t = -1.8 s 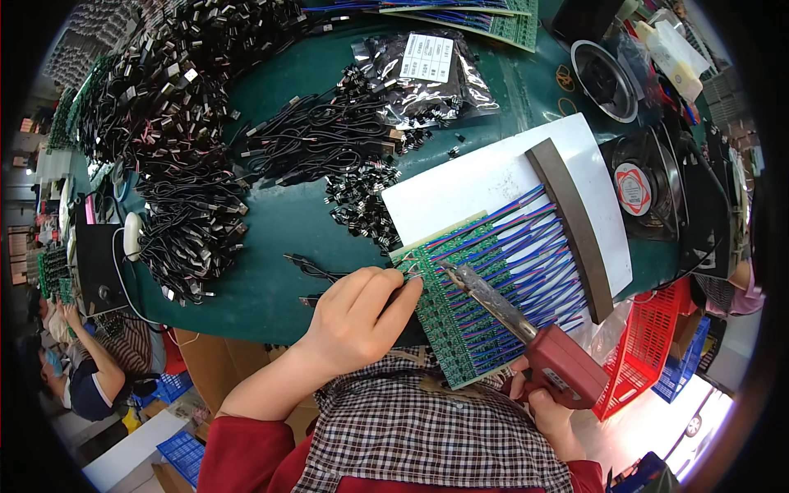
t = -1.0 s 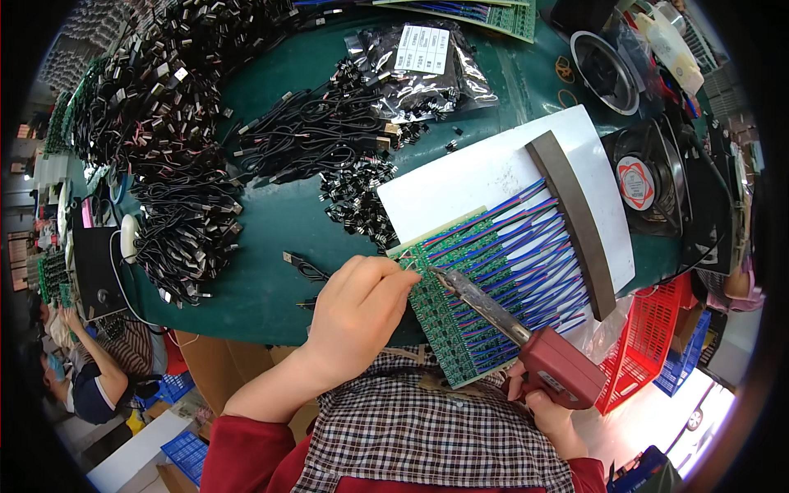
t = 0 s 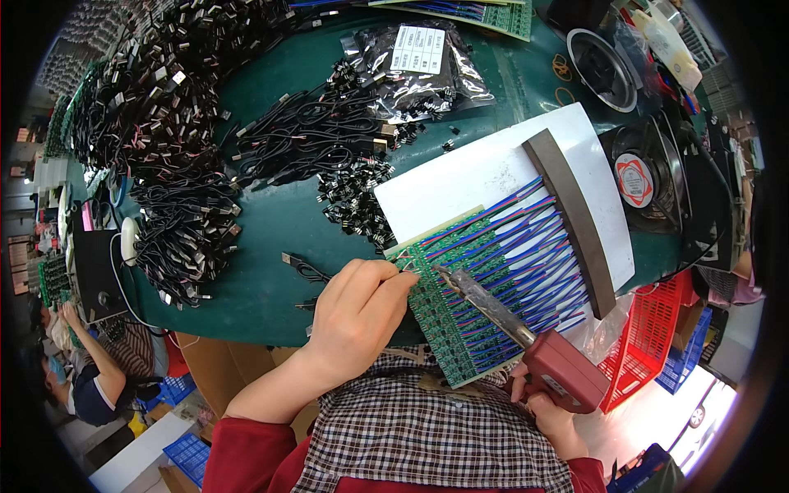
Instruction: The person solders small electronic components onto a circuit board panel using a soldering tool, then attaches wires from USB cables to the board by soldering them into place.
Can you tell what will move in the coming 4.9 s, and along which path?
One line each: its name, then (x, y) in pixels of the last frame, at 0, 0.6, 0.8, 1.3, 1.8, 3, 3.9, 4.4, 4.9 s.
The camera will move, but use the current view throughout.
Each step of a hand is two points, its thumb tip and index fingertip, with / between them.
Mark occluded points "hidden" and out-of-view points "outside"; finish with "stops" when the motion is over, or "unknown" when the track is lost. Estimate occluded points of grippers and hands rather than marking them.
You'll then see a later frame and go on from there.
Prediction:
red soldering gun: (540, 348) (531, 352) (526, 353) (553, 340) (555, 336) (554, 337) (534, 354) (528, 356) (542, 352)
left hand: (398, 290)/(407, 274) (407, 289)/(406, 284) (407, 289)/(406, 284) (407, 287)/(407, 281) (353, 165)/(354, 154) (281, 204)/(281, 193) (399, 310)/(415, 290) stops
right hand: (510, 390)/(517, 362) (510, 397)/(516, 367) (506, 402)/(515, 370) (537, 399)/(542, 346) (543, 391)/(544, 341) (540, 394)/(544, 341) (518, 400)/(517, 368) (507, 405)/(515, 369) (533, 406)/(524, 361)

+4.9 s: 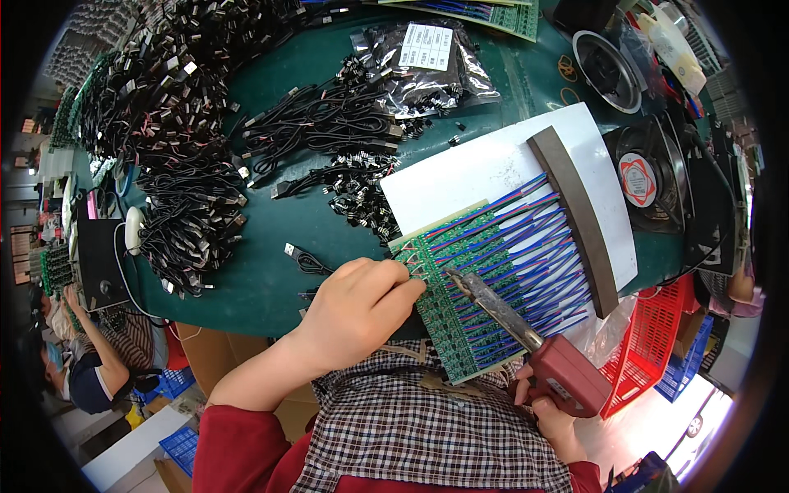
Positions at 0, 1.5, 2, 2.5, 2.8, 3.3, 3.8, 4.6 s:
black USB cable: (314, 180) (314, 180) (344, 165) (326, 256) (323, 257) (323, 253) (325, 250) (324, 245)
left hand: (403, 299)/(417, 285) (402, 259)/(402, 252) (342, 154)/(345, 140) (418, 297)/(420, 290) (417, 294)/(421, 289) (409, 294)/(414, 288) (408, 294)/(414, 289) (414, 304)/(416, 298)
right hand: (534, 404)/(526, 359) (537, 405)/(544, 350) (535, 407)/(544, 351) (537, 403)/(540, 352) (533, 402)/(533, 357) (514, 412)/(525, 365) (511, 411)/(519, 373) (523, 407)/(527, 366)

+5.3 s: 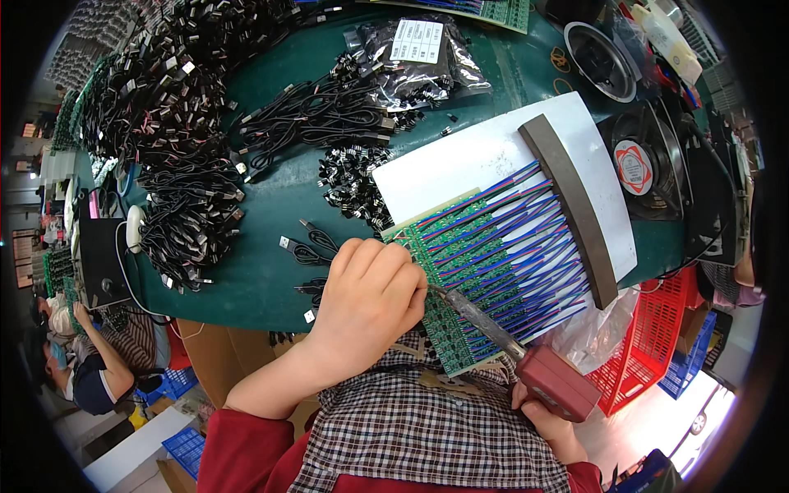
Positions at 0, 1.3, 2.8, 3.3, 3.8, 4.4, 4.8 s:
red soldering gun: (529, 359) hidden (549, 353) (547, 355) (536, 359) (531, 362) (526, 364)
black USB cable: (322, 238) (335, 249) stops
black USB cable: hidden (312, 116) (302, 271) (316, 288) stops
left hand: (411, 290)/(414, 283) (286, 131)/(283, 120) (395, 299)/(395, 292) (409, 309)/(422, 300) stops

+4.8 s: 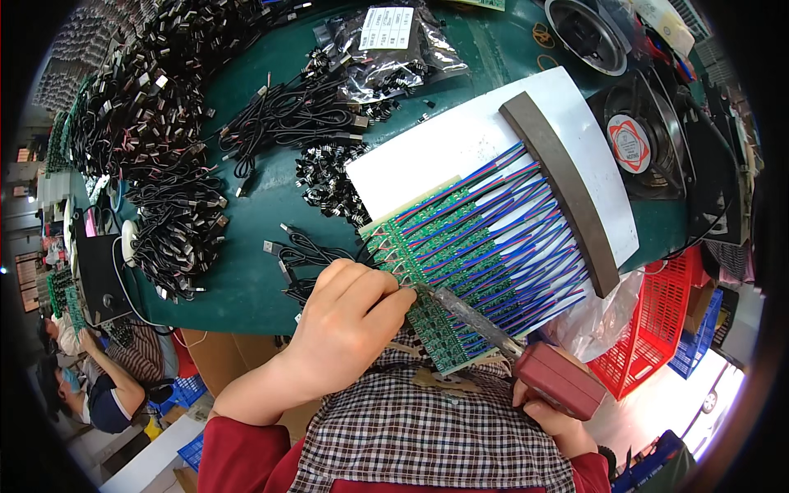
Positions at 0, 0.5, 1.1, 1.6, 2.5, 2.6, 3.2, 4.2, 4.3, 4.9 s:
red soldering gun: (526, 356) (530, 354) (528, 351) (537, 352) (546, 355) (549, 353) (570, 334) (554, 354) (550, 357) (541, 357)
black USB cable: (300, 287) (298, 287) (298, 288) (298, 288) (303, 289) (302, 289) (318, 289) hidden hidden hidden
black USB cable: (249, 153) (249, 153) (249, 153) (249, 153) (249, 153) (249, 153) (242, 114) (300, 296) stops
left hand: (394, 308)/(407, 296) (390, 308)/(403, 288) (389, 306)/(405, 289) (395, 301)/(407, 291) (400, 303)/(405, 297) (400, 303)/(405, 297) (273, 109)/(264, 100) (409, 308)/(403, 306) stops
right hand: (511, 405)/(520, 371) (514, 404)/(520, 371) (513, 400)/(519, 363) (519, 408)/(533, 350) (516, 405)/(525, 375) (519, 405)/(528, 371) (550, 397)/(557, 345) (539, 411)/(538, 360) (533, 411)/(534, 363) (519, 401)/(526, 379)

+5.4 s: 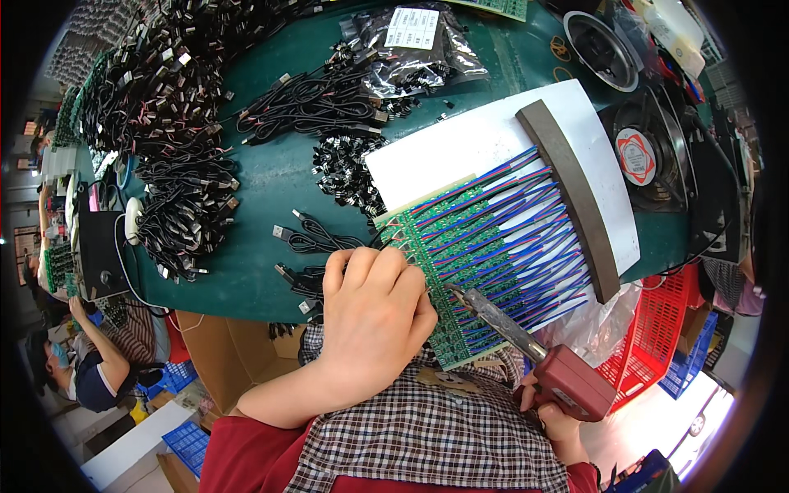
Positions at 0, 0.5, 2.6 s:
left hand: (417, 296)/(414, 295) (416, 302)/(419, 296) (334, 139)/(321, 119)

